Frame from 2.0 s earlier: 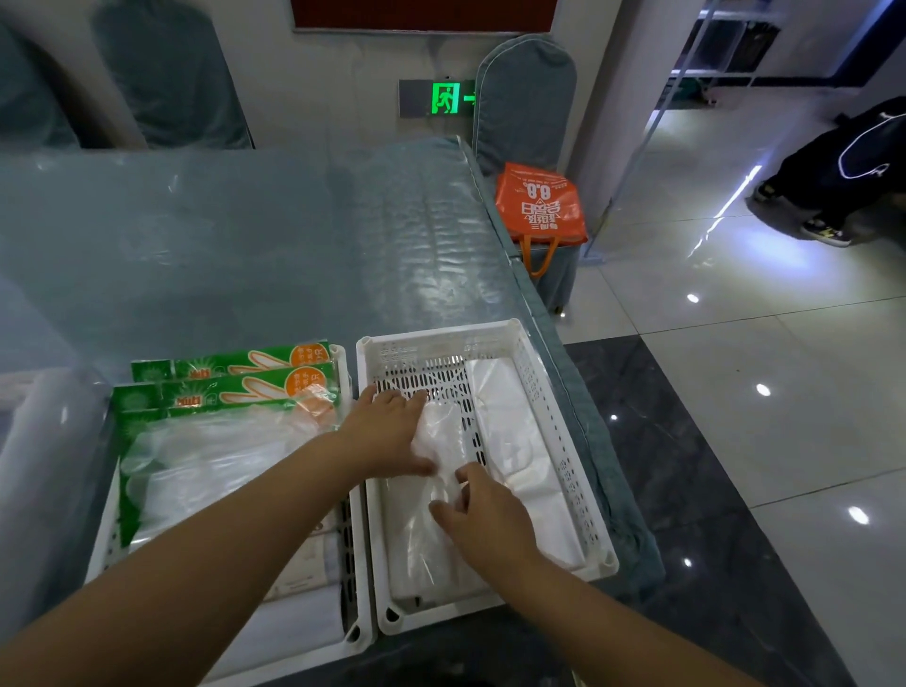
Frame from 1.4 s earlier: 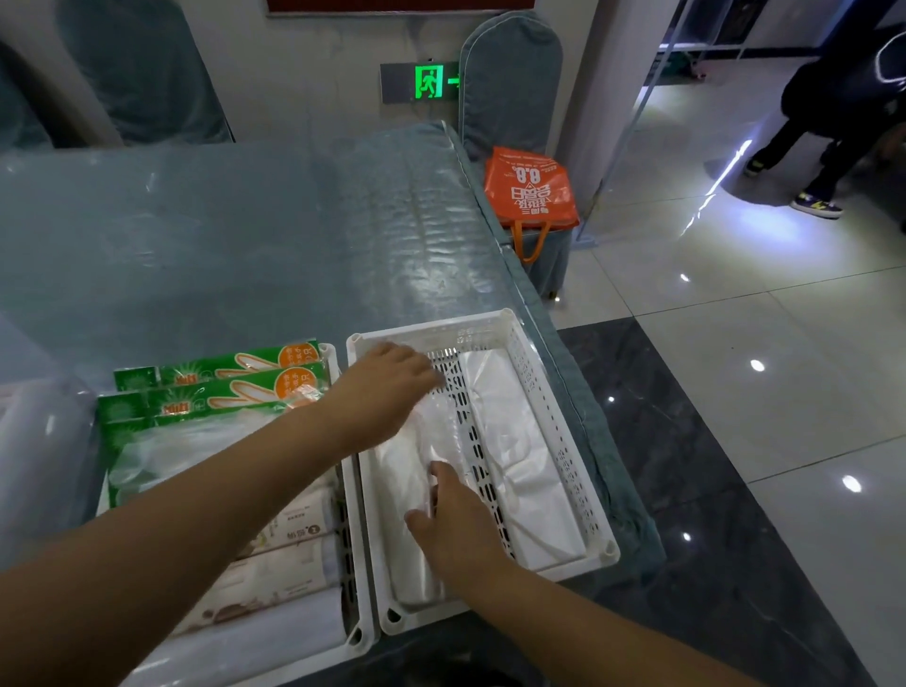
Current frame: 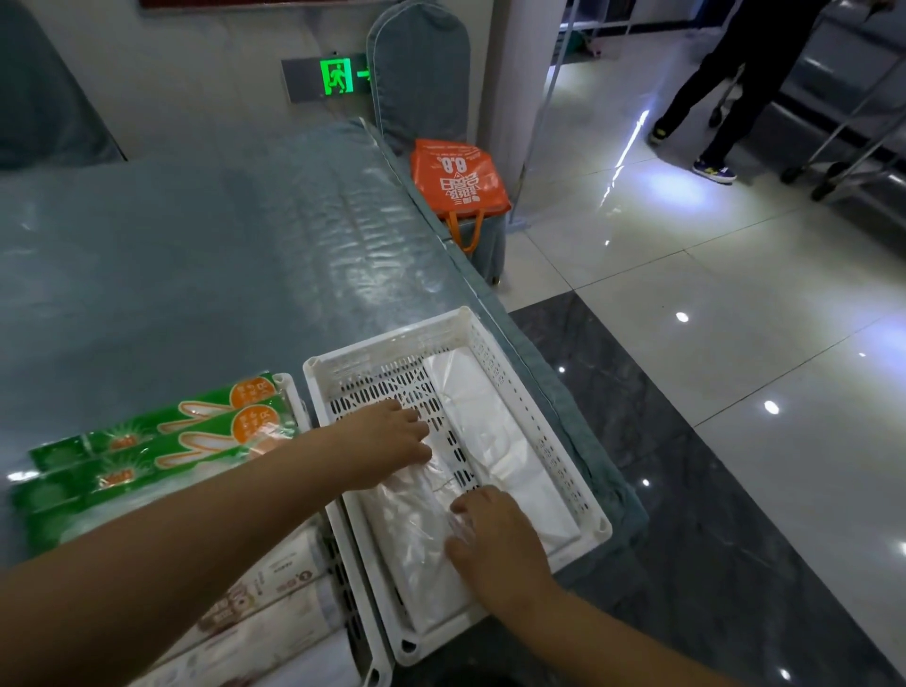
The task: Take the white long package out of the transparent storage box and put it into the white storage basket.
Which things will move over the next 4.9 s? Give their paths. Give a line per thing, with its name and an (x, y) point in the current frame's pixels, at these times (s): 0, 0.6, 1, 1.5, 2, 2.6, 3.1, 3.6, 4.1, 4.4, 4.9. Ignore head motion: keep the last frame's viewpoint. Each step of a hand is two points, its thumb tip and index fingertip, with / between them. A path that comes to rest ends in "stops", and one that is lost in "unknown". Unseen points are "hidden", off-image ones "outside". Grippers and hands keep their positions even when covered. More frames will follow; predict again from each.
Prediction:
long white banded bag bundle: hidden hidden outside outside outside outside outside outside outside outside (382, 277)
long white banded bag bundle: hidden hidden hidden outside outside outside outside outside outside outside (341, 367)
clear plastic bag pack: (420, 531) (425, 529) (445, 560) stops
left hand: (393, 457)/(430, 447) (375, 451)/(432, 420) (70, 505)/(91, 434) unknown
right hand: (444, 533)/(447, 502) (437, 497)/(442, 462) (214, 449)/(206, 447) outside outside outside outside outside outside outside (328, 332)/(336, 326)

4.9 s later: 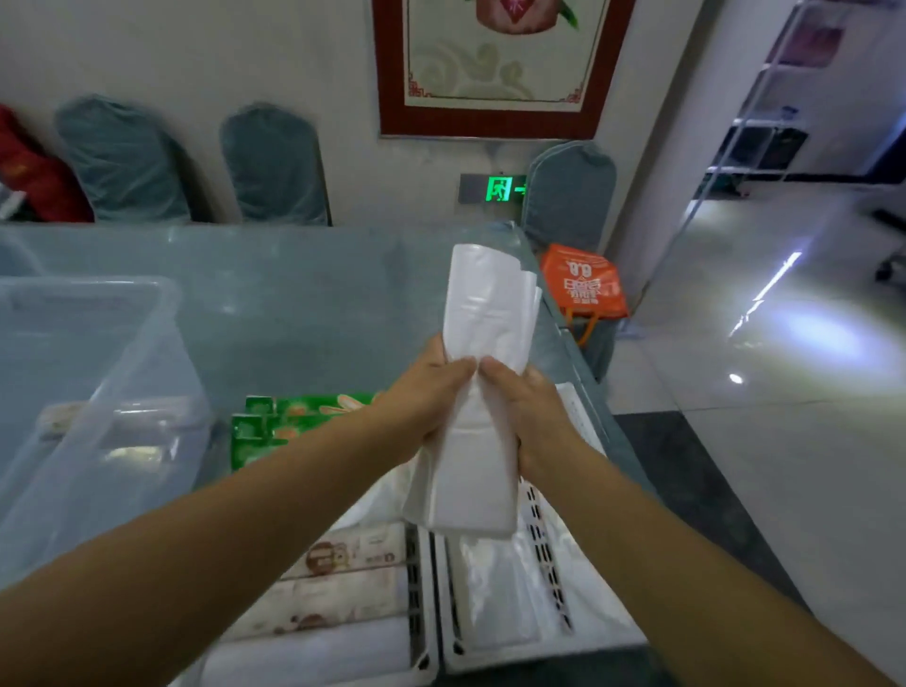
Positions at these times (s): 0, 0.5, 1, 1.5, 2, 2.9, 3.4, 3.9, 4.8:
long white banded bag bundle: (527, 333) (713, 443) (727, 463) (680, 459) (574, 481) (577, 467) (581, 464) (581, 463) hidden
long white banded bag bundle: (478, 390) (663, 473) (677, 492) (644, 491) (555, 506) (544, 498) (541, 497) (545, 503) (540, 484)
flat white folded bag pack: (587, 581) (589, 509) (595, 517) (589, 507) (494, 426) (493, 435) (497, 441) (505, 450) (586, 486)
left hand: (470, 355)/(471, 340) (576, 516)/(554, 496) (579, 512)/(553, 508) (575, 498)/(576, 495) (469, 418)/(466, 423) (474, 427)/(473, 426) (481, 431)/(484, 428) (490, 437)/(495, 429) (562, 520)/(568, 495)
right hand: (479, 361)/(480, 362) (669, 450)/(684, 451) (685, 469)/(699, 470) (648, 469)/(662, 464) (559, 485)/(580, 470) (527, 510)/(545, 446) (530, 503)/(550, 457) (536, 511)/(526, 471) (562, 551)/(572, 481)

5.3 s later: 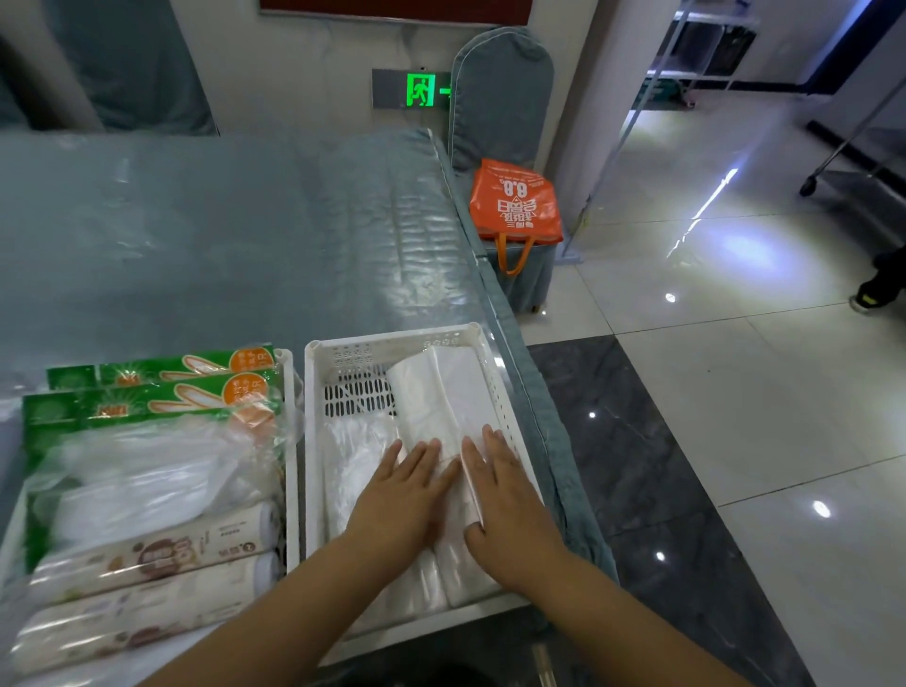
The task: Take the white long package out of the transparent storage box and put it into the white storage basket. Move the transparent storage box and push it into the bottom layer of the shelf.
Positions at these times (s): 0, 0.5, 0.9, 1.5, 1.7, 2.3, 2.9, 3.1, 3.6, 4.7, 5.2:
transparent storage box: outside outside outside outside outside outside outside outside outside (559, 461) outside
left hand: (447, 509)/(461, 443) (469, 521)/(496, 489) (441, 479)/(443, 426) (442, 460)/(446, 402) (388, 441)/(399, 396) (129, 446)/(135, 405) outside outside outside unknown
right hand: (468, 512)/(466, 433) (487, 499)/(482, 428) (457, 471)/(464, 421) (444, 446)/(461, 393) (448, 462)/(461, 413) (300, 427)/(289, 393) outside outside outside unknown

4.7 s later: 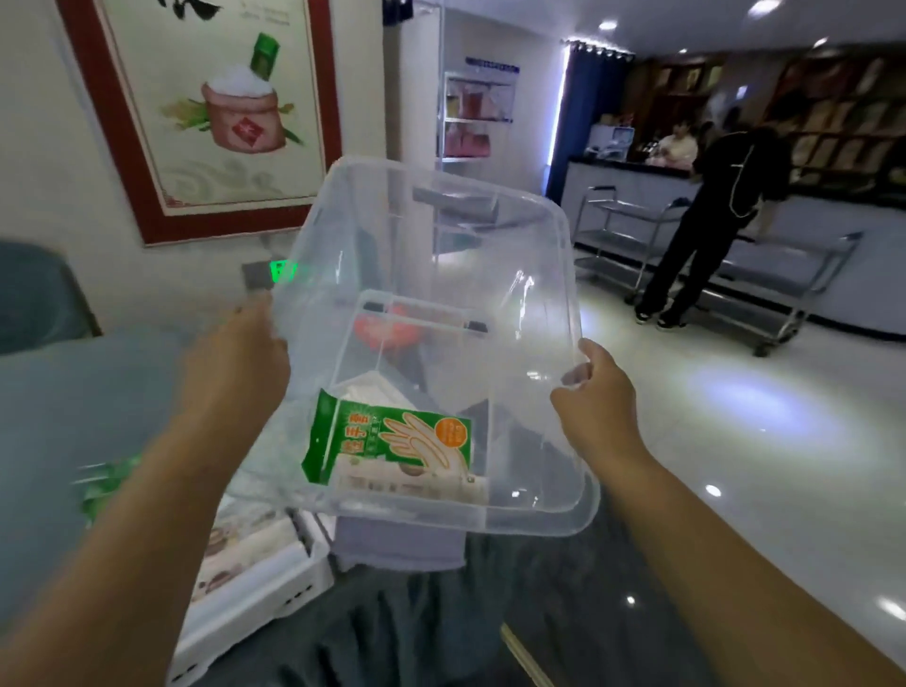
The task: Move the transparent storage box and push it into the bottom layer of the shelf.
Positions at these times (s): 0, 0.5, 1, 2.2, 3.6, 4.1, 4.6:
transparent storage box: (422, 361) (637, 390) (668, 412) (615, 330) (531, 245) (518, 232) (499, 221)
left hand: (264, 341)/(273, 310) (571, 338)/(571, 320) (616, 358)/(614, 356) (597, 296)/(593, 293) (518, 220)/(517, 219) (503, 208)/(502, 206) (488, 198)/(486, 197)
right hand: (559, 389)/(574, 337) (788, 423)/(813, 389) (767, 399)/(778, 386) (671, 299)/(672, 292) (559, 221)/(559, 218) (541, 212)/(542, 210) (521, 201)/(521, 200)

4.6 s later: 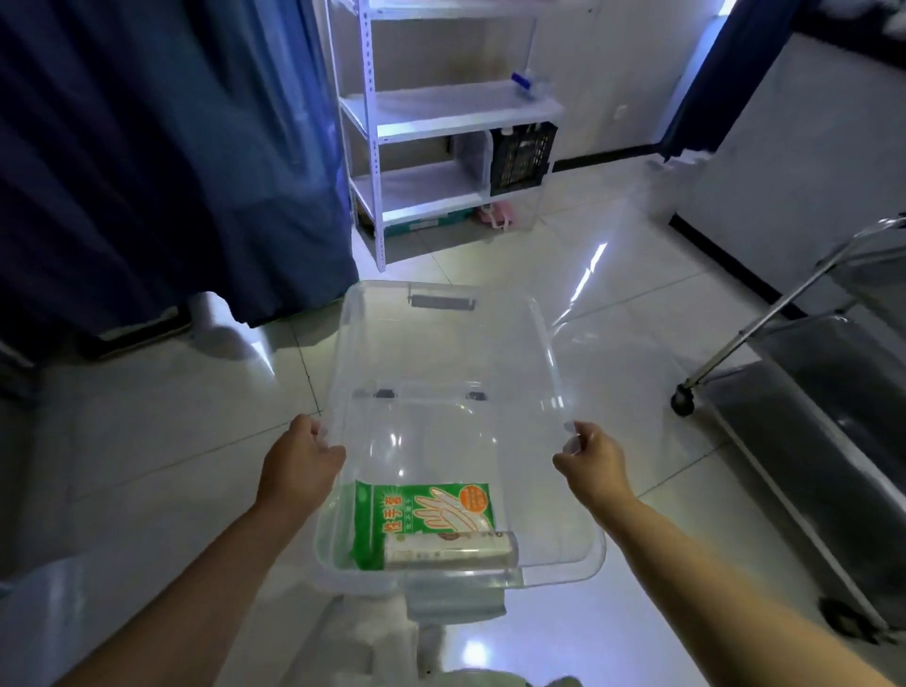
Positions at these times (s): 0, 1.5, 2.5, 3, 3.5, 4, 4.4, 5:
transparent storage box: (446, 442) (486, 156) (442, 168) (434, 168) (435, 159) (436, 161) (434, 162) (425, 163)
transparent box lid: (477, 162) (477, 162) (477, 162) (477, 162) (477, 162) (479, 160) (468, 169) (437, 184)
left hand: (336, 450)/(322, 443) (444, 154)/(439, 151) (414, 176)/(410, 173) (405, 166)/(403, 163) (412, 170)/(405, 168) (429, 182)/(406, 173) (420, 183)/(404, 175) (400, 183)/(394, 181)
right hand: (558, 460)/(565, 428) (533, 157)/(533, 152) (479, 169)/(477, 163) (464, 161)/(462, 155) (481, 143)/(484, 141) (475, 139)/(477, 142) (452, 151)/(457, 154) (413, 188)/(418, 177)

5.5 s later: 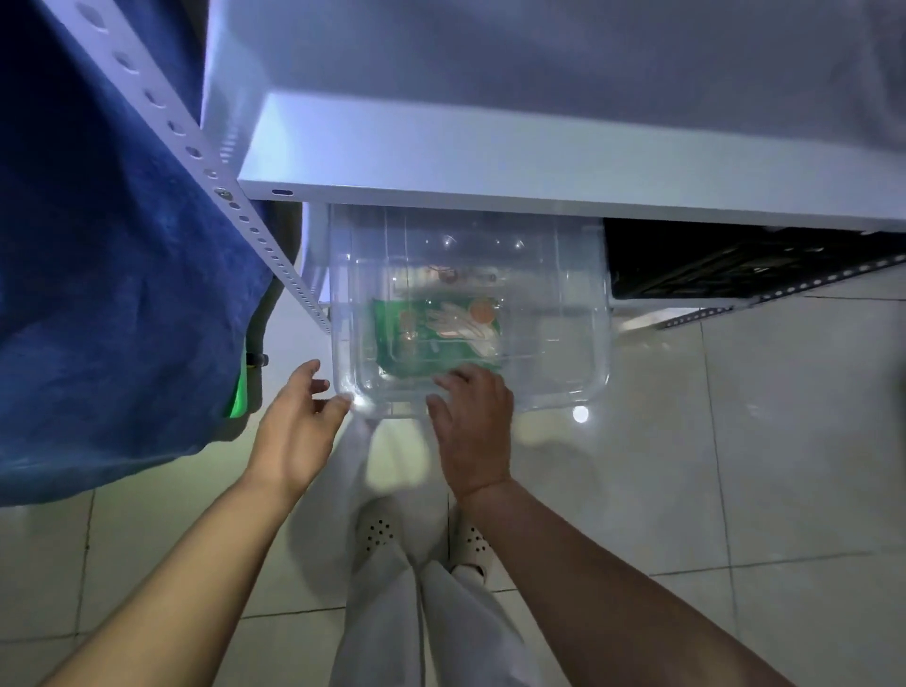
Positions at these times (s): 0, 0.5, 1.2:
transparent storage box: (446, 309) (477, 304) (467, 258)
transparent box lid: (470, 312) (466, 296) (453, 248)
left hand: (343, 395)/(319, 363) (371, 360)/(364, 366) (375, 258)/(376, 259)
right hand: (431, 398)/(440, 378) (601, 346)/(597, 364) (562, 267)/(574, 269)

